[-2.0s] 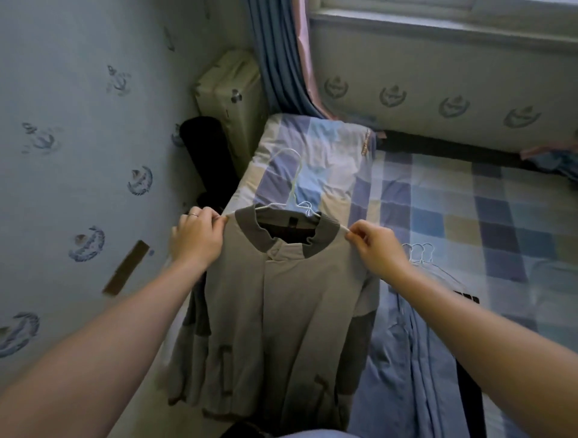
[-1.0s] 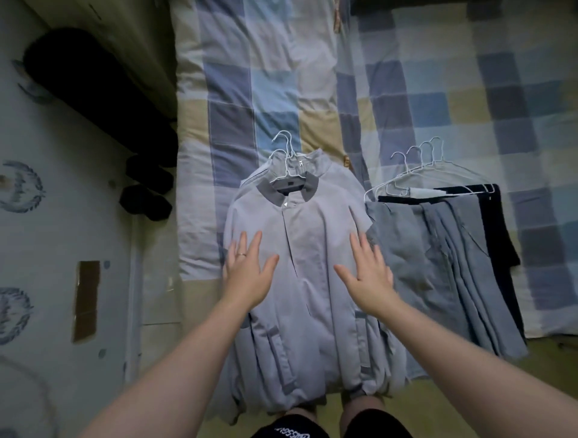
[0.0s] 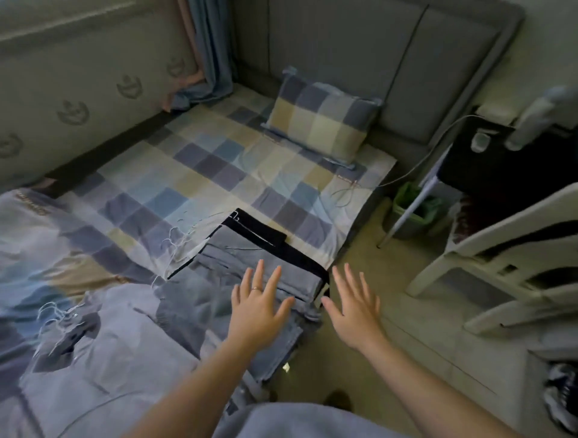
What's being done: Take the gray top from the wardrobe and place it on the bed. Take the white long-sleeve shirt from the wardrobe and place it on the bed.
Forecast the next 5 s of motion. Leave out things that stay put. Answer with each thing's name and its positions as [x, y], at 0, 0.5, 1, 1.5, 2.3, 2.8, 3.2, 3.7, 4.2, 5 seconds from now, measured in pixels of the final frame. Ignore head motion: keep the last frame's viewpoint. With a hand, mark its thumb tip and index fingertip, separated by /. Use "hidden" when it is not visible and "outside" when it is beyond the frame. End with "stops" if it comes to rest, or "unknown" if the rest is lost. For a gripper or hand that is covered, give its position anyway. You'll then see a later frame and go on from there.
left hand: [292, 294]/[279, 263] [542, 289]/[532, 256] outside unknown
right hand: [324, 293]/[335, 264] outside outside unknown

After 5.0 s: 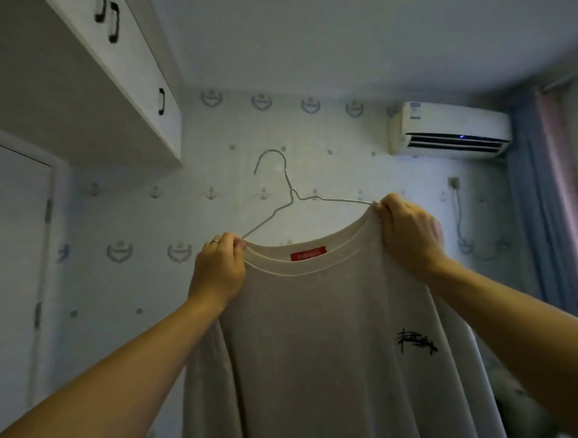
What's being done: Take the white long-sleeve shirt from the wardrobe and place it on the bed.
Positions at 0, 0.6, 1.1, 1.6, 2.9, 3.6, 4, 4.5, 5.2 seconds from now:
white long-sleeve shirt: [325, 370] outside outside outside outside outside outside outside hidden
left hand: [237, 241]/[237, 252] [336, 328]/[331, 335] [367, 354]/[363, 358] [426, 373]/[422, 375] outside outside outside outside unknown
right hand: [378, 203]/[384, 212] [443, 345]/[446, 350] [444, 400]/[441, 405] [505, 425]/[501, 428] outside outside outside outside unknown

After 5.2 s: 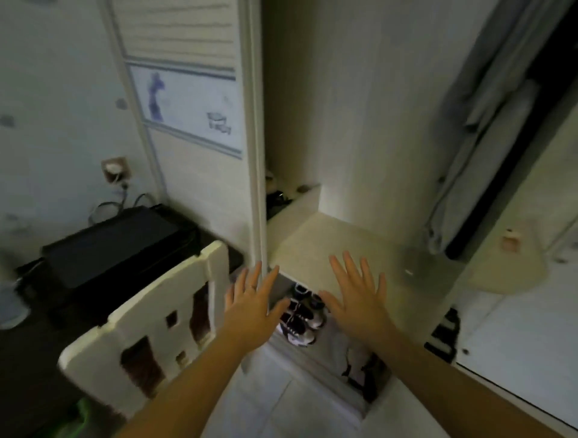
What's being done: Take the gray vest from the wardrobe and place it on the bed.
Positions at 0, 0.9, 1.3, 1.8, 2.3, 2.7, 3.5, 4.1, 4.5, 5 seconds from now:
gray vest-like garment with elastic band: [492, 63] [492, 63] [492, 63] outside outside outside outside hidden hidden hidden
left hand: [289, 296]/[275, 263] outside outside outside outside outside unknown
right hand: [322, 289]/[333, 252] outside outside outside outside outside unknown

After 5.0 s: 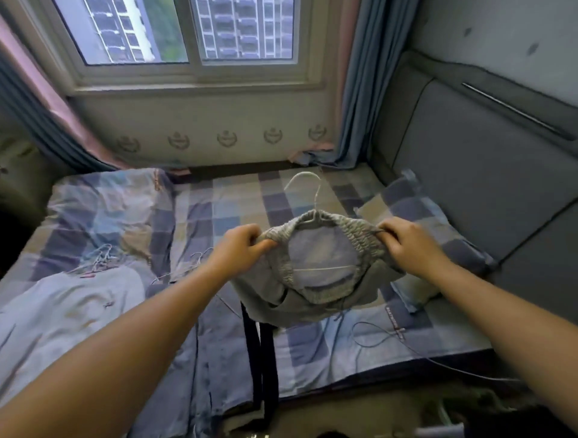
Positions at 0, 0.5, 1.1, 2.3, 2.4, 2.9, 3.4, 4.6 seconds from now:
gray vest-like garment with elastic band: [314, 275] [333, 302] [320, 302] [321, 307] stops
left hand: [275, 240]/[261, 249] [303, 268]/[291, 274] [296, 261]/[288, 264] [307, 286]/[310, 268] [324, 297]/[330, 277] outside unknown
right hand: [378, 232]/[375, 235] [376, 265]/[376, 269] [347, 260]/[346, 261] [339, 303]/[360, 291] [356, 315]/[381, 304] outside unknown

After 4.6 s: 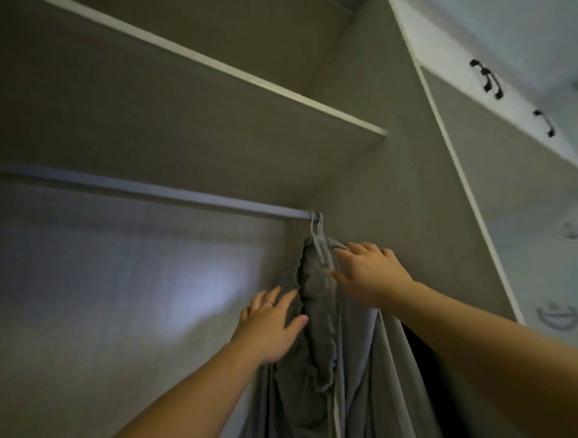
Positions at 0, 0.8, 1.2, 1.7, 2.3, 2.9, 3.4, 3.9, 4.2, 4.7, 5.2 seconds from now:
gray vest-like garment with white drawstring: [321, 348] [312, 347] [308, 344] [389, 356] outside hidden hidden hidden hidden hidden hidden
left hand: [306, 313]/[295, 285] [320, 309]/[312, 277] [320, 299]/[315, 269] [351, 273]/[336, 245] outside unknown
right hand: [330, 267]/[334, 250] [323, 252]/[322, 260] [323, 239]/[321, 247] [427, 224]/[428, 231] outside unknown

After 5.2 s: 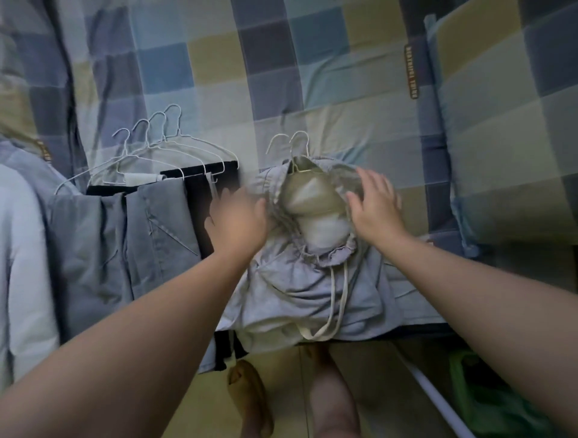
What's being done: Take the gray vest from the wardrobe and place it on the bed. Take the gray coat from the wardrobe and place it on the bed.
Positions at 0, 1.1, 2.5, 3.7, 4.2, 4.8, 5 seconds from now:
gray vest-like garment with white drawstring: [312, 257] [143, 408] hidden hidden hidden hidden hidden
left hand: [260, 199]/[243, 187] [128, 407]/[152, 303] unknown
right hand: [350, 192]/[358, 170] outside/[325, 403] unknown

